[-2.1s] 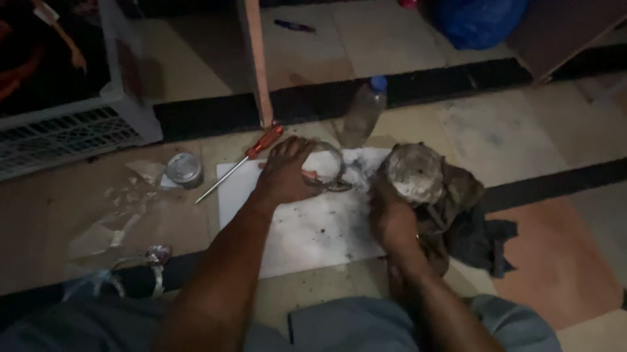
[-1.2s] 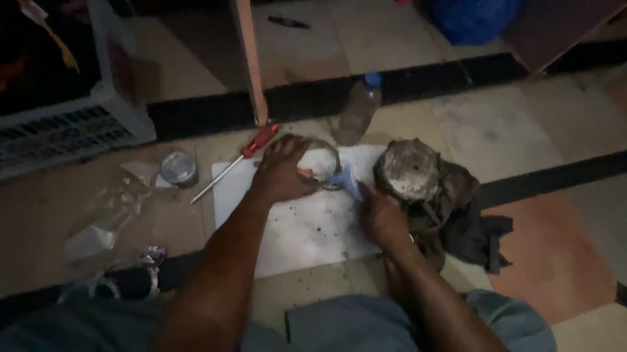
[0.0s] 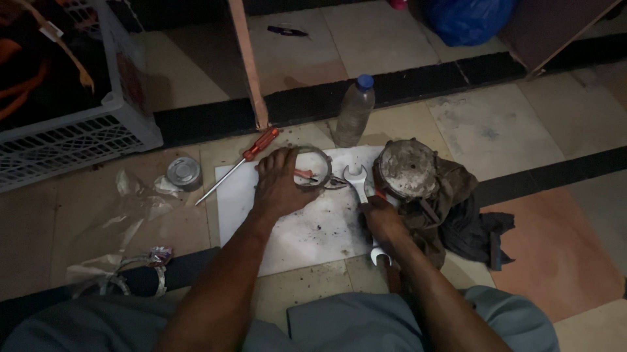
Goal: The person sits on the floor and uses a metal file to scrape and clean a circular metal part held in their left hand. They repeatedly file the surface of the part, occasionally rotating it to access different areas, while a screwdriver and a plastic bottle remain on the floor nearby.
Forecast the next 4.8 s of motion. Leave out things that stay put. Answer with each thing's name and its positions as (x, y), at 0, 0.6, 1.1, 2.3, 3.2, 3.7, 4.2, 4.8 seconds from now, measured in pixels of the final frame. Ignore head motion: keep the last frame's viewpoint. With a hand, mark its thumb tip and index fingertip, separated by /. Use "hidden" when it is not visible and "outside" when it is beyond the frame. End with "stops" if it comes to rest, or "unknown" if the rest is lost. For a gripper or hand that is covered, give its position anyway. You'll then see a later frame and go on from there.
silver open-ended wrench: (365, 204) (368, 184) (362, 191) (349, 200) (354, 192) (364, 177) (360, 180) (353, 188)
right hand: (366, 206)/(363, 207) (367, 189)/(372, 159) (363, 199)/(360, 179) (358, 210)/(351, 183) (357, 211)/(352, 175) (362, 186)/(368, 159) (362, 194)/(364, 167) (352, 193)/(349, 171)

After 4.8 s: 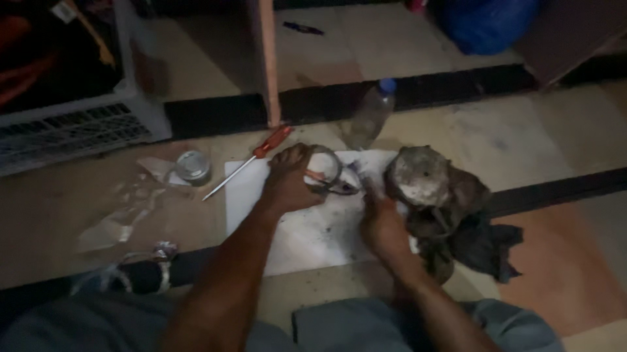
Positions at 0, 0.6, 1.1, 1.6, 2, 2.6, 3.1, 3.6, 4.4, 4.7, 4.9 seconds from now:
silver open-ended wrench: (366, 191) (364, 189) (357, 198) (372, 180) (355, 202) (362, 199) (383, 179) (356, 199) (376, 179) (373, 178) (373, 175)
left hand: (319, 200)/(309, 143) (319, 196)/(309, 145) (322, 196)/(312, 147) (322, 195)/(313, 146) (326, 195)/(310, 144) (328, 198)/(303, 146) (332, 199)/(304, 148) (334, 196)/(307, 146) stops
right hand: (365, 195)/(363, 173) (366, 204)/(363, 174) (365, 212)/(363, 185) (370, 197)/(371, 169) (362, 214)/(358, 191) (370, 214)/(367, 186) (380, 196)/(384, 176) (367, 214)/(361, 186) (376, 202)/(379, 175) (373, 205)/(374, 172) (367, 200)/(372, 168)

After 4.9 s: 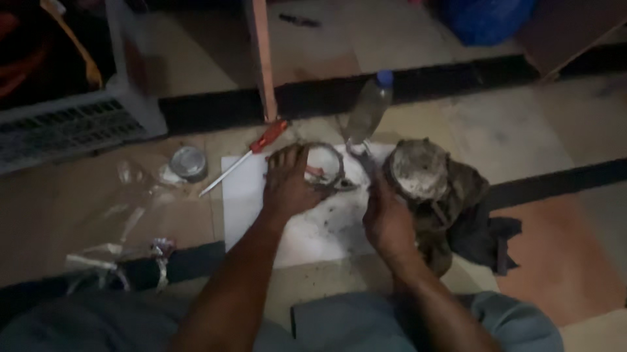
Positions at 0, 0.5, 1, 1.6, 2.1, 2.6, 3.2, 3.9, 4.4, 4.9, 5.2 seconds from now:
silver open-ended wrench: (372, 174) (353, 198) (374, 180) (373, 180) (370, 178) (353, 198) (349, 200) (381, 211) (392, 198) (362, 211) (389, 182)
left hand: (332, 193)/(308, 145) (331, 197)/(304, 144) (331, 195)/(303, 148) (333, 193)/(306, 146) (333, 195)/(303, 146) (333, 195)/(303, 143) (331, 197)/(304, 145) (329, 198)/(305, 143) (324, 200)/(302, 142) (321, 202)/(300, 142) (319, 202)/(303, 144)
right hand: (366, 200)/(371, 167) (364, 219)/(363, 188) (375, 199)/(377, 175) (373, 199)/(374, 174) (367, 196)/(369, 175) (360, 212)/(361, 187) (363, 217)/(357, 187) (376, 220)/(374, 198) (394, 205)/(379, 202) (361, 221)/(358, 200) (385, 195)/(385, 179)

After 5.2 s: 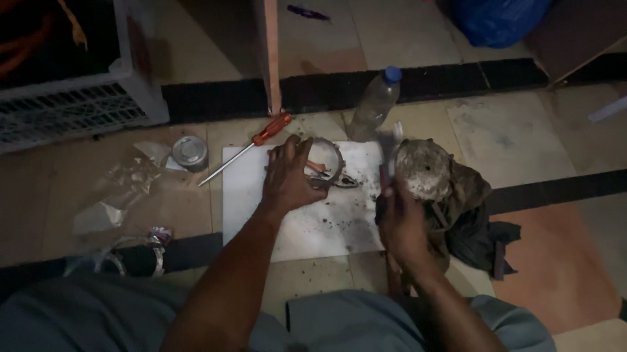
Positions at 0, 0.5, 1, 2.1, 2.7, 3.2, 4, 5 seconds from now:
silver open-ended wrench: (392, 181) (362, 199) (384, 179) (383, 187) (404, 178) (367, 196) (384, 185) (361, 193)
left hand: (320, 199)/(307, 140) (322, 195)/(309, 140) (322, 198)/(311, 143) (323, 192)/(315, 142) (324, 194)/(314, 143) (327, 186)/(314, 140) (322, 193)/(315, 142) (315, 193)/(309, 141)
right hand: (388, 194)/(389, 178) (371, 220)/(368, 193) (385, 201)/(390, 171) (384, 210)/(388, 168) (394, 191)/(396, 175) (379, 219)/(369, 184) (383, 194)/(383, 171) (374, 221)/(366, 187)

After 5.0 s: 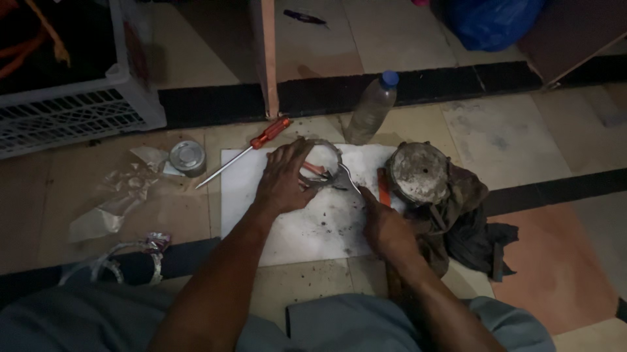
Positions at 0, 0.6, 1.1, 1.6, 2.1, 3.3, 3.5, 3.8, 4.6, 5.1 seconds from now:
silver open-ended wrench: (360, 195) (391, 182) (379, 188) (359, 195) (382, 179) (362, 193) (392, 182) (381, 187) (393, 181) (387, 177)
right hand: (372, 222)/(364, 188) (390, 194)/(388, 174) (379, 200)/(377, 174) (375, 221)/(369, 193) (380, 197)/(386, 165) (382, 210)/(371, 183) (389, 192)/(385, 178) (382, 201)/(384, 172) (391, 192)/(391, 176) (387, 196)/(391, 174)

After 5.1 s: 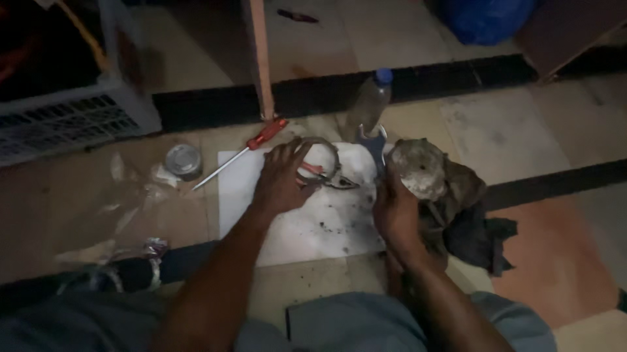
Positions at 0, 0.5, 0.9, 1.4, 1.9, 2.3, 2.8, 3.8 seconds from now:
silver open-ended wrench: (381, 174) (386, 202) (396, 198) (373, 205) (376, 180) (384, 176) (366, 193) (364, 192)
left hand: (317, 189)/(308, 144) (326, 205)/(308, 149) (326, 197)/(300, 145) (325, 200)/(297, 146) (326, 192)/(294, 144) (326, 192)/(293, 144) (324, 195)/(289, 144) (328, 192)/(291, 142)
right hand: (382, 193)/(385, 171) (384, 218)/(392, 185) (398, 206)/(395, 200) (377, 219)/(375, 198) (376, 197)/(381, 171) (381, 192)/(382, 172) (369, 209)/(367, 182) (364, 206)/(360, 177)

